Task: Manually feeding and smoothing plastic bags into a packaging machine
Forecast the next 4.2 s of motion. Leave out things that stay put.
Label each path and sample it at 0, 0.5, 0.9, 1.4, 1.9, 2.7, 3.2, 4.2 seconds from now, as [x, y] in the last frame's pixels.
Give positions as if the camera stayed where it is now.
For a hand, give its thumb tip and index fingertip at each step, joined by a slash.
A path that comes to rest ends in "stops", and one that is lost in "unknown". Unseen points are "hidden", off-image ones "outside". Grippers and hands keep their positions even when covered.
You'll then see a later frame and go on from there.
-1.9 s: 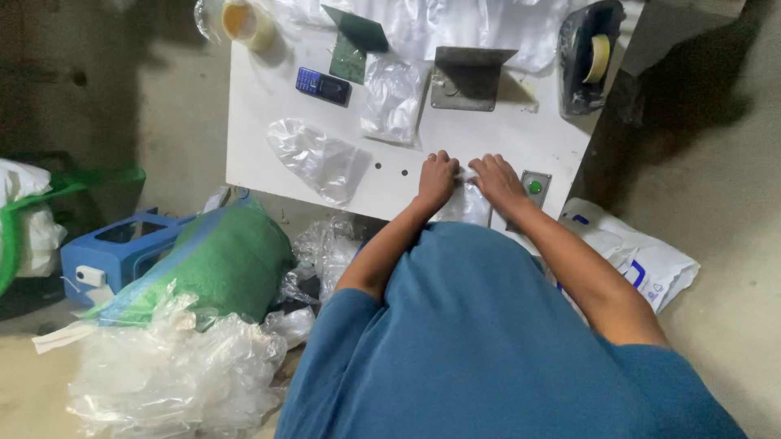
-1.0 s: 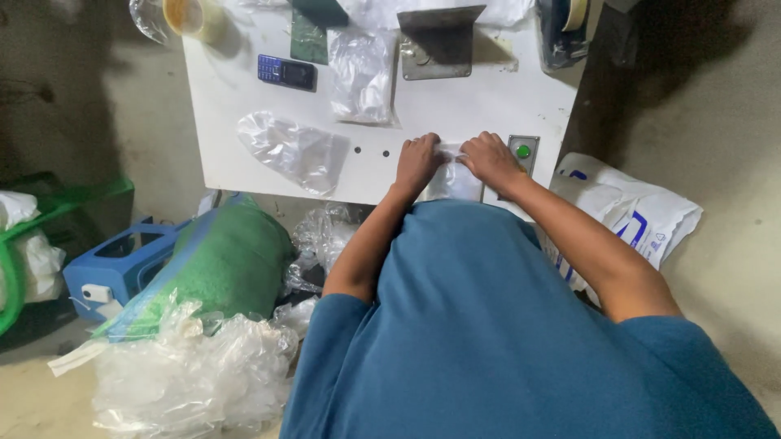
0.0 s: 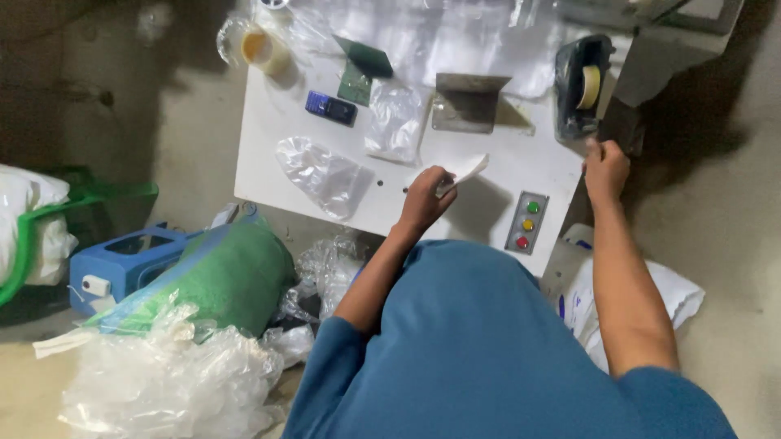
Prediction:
wrapped packet of plastic bags: [461, 173] [453, 180] [462, 213] [397, 124] stops
bundle of clear plastic bags: hidden hidden hidden hidden hidden [487, 42] [478, 49] [575, 89]
bundle of clear plastic bags: hidden hidden hidden hidden hidden [359, 17] [353, 23] [463, 175]
left hand: [456, 190]/[451, 183] [476, 203]/[472, 196] [442, 180]/[436, 174] [380, 118]/[371, 122] [396, 135]/[378, 126] [365, 119]/[377, 130] [309, 26]/[328, 63] [464, 156]/[448, 142]
right hand: [589, 139]/[592, 153] [487, 185]/[490, 204] [461, 213]/[480, 212] [412, 129]/[438, 137] [396, 131]/[424, 142] [462, 205]/[463, 216] [527, 65]/[529, 86] [587, 115]/[616, 77]

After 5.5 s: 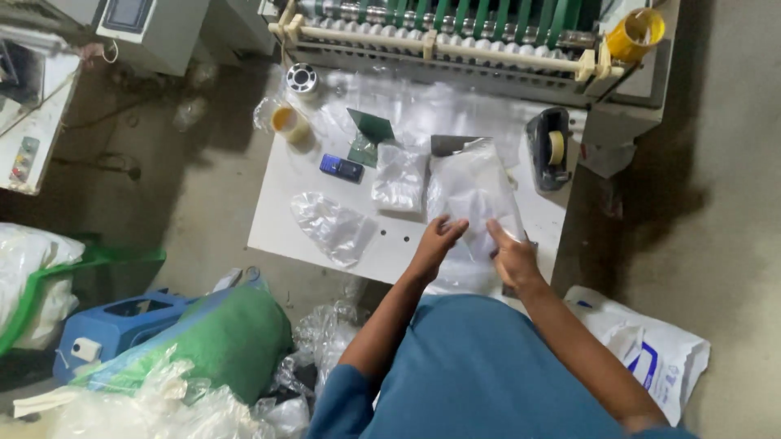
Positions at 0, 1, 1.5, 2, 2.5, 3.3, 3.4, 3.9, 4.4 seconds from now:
bundle of clear plastic bags: [478, 201] [460, 183] [455, 178] [489, 180] [473, 211] [528, 257] [537, 251] [488, 262] [482, 255]
clear plastic wrapper bag: hidden hidden [323, 202] [323, 201] [401, 208] [520, 233] [538, 247] [510, 265] [495, 259]
left hand: [467, 220]/[446, 217] [364, 228]/[352, 230] [358, 226]/[353, 227] [342, 231]/[333, 233] [399, 217]/[395, 228] [473, 232]/[470, 231] [465, 226]/[466, 228] [639, 380]/[667, 408] [595, 334]/[643, 371]
right hand: [494, 222]/[486, 218] [490, 227]/[506, 212] [488, 221]/[509, 212] [486, 224]/[504, 218] [449, 249]/[456, 235] [477, 237]/[476, 234] [482, 233]/[477, 230] [493, 259]/[478, 263] [526, 257]/[523, 246]

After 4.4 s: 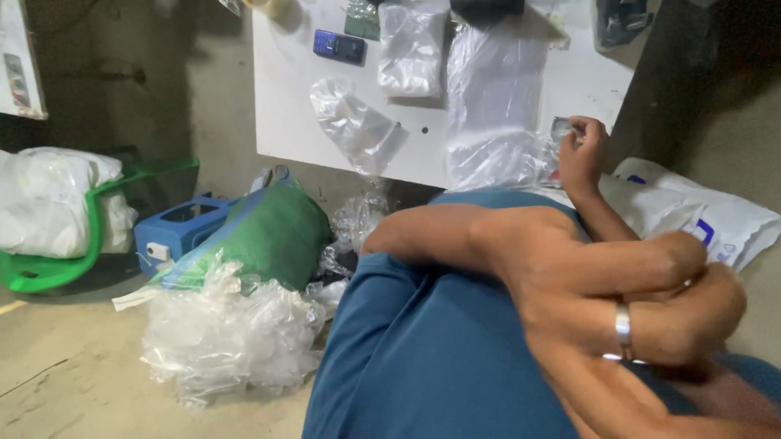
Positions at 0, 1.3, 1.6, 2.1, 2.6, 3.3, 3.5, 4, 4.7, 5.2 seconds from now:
bundle of clear plastic bags: [500, 165] [500, 165] [500, 165] [500, 165] [500, 165] [467, 160] [458, 159] [439, 157] [489, 139] [551, 147]
bundle of clear plastic bags: [494, 83] [536, 158] [525, 186] [527, 95] [577, 79] [501, 108] [500, 110] [491, 135] [537, 115] [549, 115]
left hand: [659, 334]/[734, 393] [499, 190]/[474, 208] [507, 147]/[498, 166] [506, 120]/[455, 107] [485, 163]/[484, 153] [484, 140]/[486, 108] [483, 155]/[480, 110] [470, 159]/[462, 138] [380, 126]/[376, 130] [376, 116]/[371, 122]
right hand: [574, 136]/[572, 121] [561, 146]/[563, 133] [541, 190]/[530, 176] [523, 102]/[531, 108] [567, 107]/[590, 92] [504, 120]/[510, 102] [505, 115]/[554, 90] [497, 158]/[508, 135] [547, 129]/[570, 108] [558, 129]/[571, 116]

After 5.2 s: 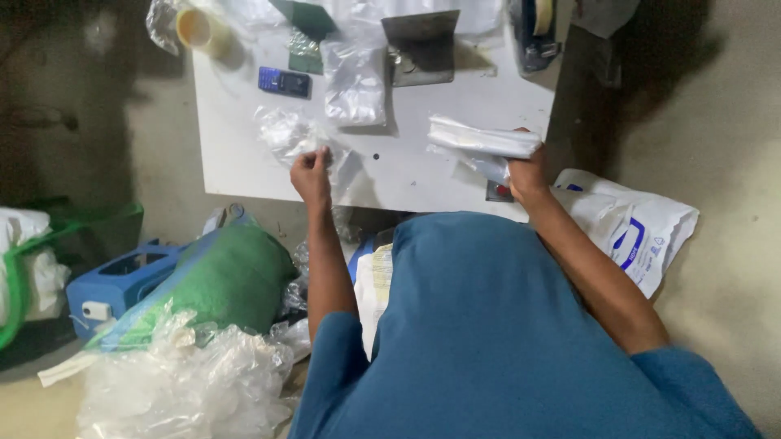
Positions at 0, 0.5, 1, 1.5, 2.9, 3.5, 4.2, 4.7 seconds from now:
bundle of clear plastic bags: [484, 137] [492, 161] [523, 172] [457, 146] [445, 166] [450, 180] [439, 131] [459, 135]
clear plastic wrapper bag: [293, 134] [447, 173] [451, 155] [454, 145] [445, 166] [450, 180] [439, 131] [459, 135]
left hand: [324, 148]/[320, 154] [449, 145]/[445, 151] [504, 156]/[499, 156] [530, 158]/[525, 156] [440, 146]/[442, 145] [449, 165]/[440, 155] [441, 143]/[437, 131] [465, 136]/[461, 126]
right hand: [495, 148]/[504, 136] [518, 171]/[524, 160] [518, 183]/[529, 162] [489, 136]/[481, 134] [438, 176]/[440, 159] [458, 160]/[458, 150] [542, 63]/[550, 84] [471, 124]/[483, 142]

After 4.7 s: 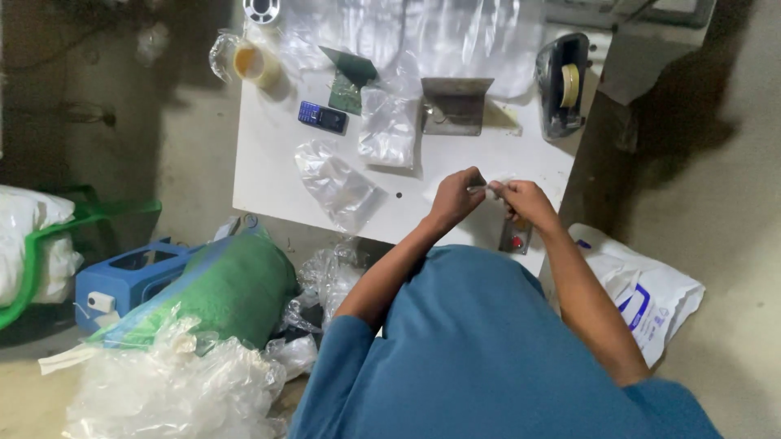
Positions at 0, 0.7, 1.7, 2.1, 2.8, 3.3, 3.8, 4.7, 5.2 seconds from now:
stack of wrapped bag packets: [387, 152] [384, 144] [436, 178] [526, 224] hidden hidden hidden hidden hidden
bundle of clear plastic bags: [478, 193] [428, 152] [433, 211] [518, 259] hidden hidden hidden hidden hidden
clear plastic wrapper bag: [478, 193] [428, 152] hidden hidden hidden hidden hidden hidden hidden
bundle of clear plastic bags: hidden hidden hidden hidden hidden hidden [488, 59] [578, 42] [551, 99]
bundle of clear plastic bags: hidden hidden hidden hidden hidden hidden hidden [296, 50] [448, 160]
left hand: [484, 194]/[481, 184] [355, 122]/[357, 122] [433, 186]/[415, 190] [526, 237]/[508, 221] [531, 265]/[520, 263] [483, 222]/[473, 226] [331, 113]/[349, 109] [299, 50]/[294, 46] [430, 147]/[395, 131]
right hand: [492, 185]/[501, 202] [429, 141]/[440, 138] [438, 188]/[452, 200] [521, 237]/[529, 224] [592, 334]/[617, 337] [526, 217]/[521, 216] [475, 201]/[481, 198] [582, 78]/[603, 58] [576, 119]/[604, 101]

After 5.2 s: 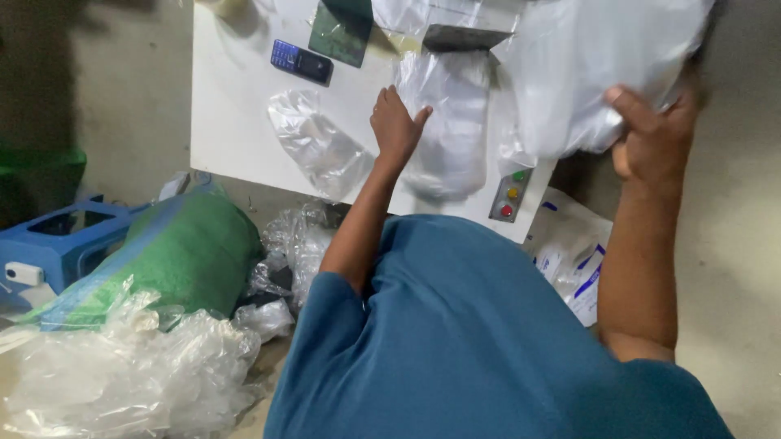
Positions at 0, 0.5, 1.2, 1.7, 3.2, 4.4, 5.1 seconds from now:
pile of clear wrapper bags: [317, 143] [317, 143] [317, 143] [317, 143] [297, 135] [304, 125] [301, 135]
bundle of clear plastic bags: [598, 67] [497, 233] [475, 152] [459, 137] [451, 119] [497, 117] [460, 141]
bundle of clear plastic bags: [444, 122] [430, 114] stops
left hand: [428, 108]/[389, 86] [467, 219]/[462, 219] [459, 168]/[454, 175] [441, 261]/[449, 231] [316, 141]/[284, 118] [302, 141]/[299, 139] [409, 134]/[411, 138]
right hand: [613, 92]/[647, 72] [505, 217]/[498, 193] [473, 178]/[471, 168] [454, 175]/[452, 146] [441, 137]/[458, 125] [478, 140]/[493, 134] [473, 143]/[486, 132]

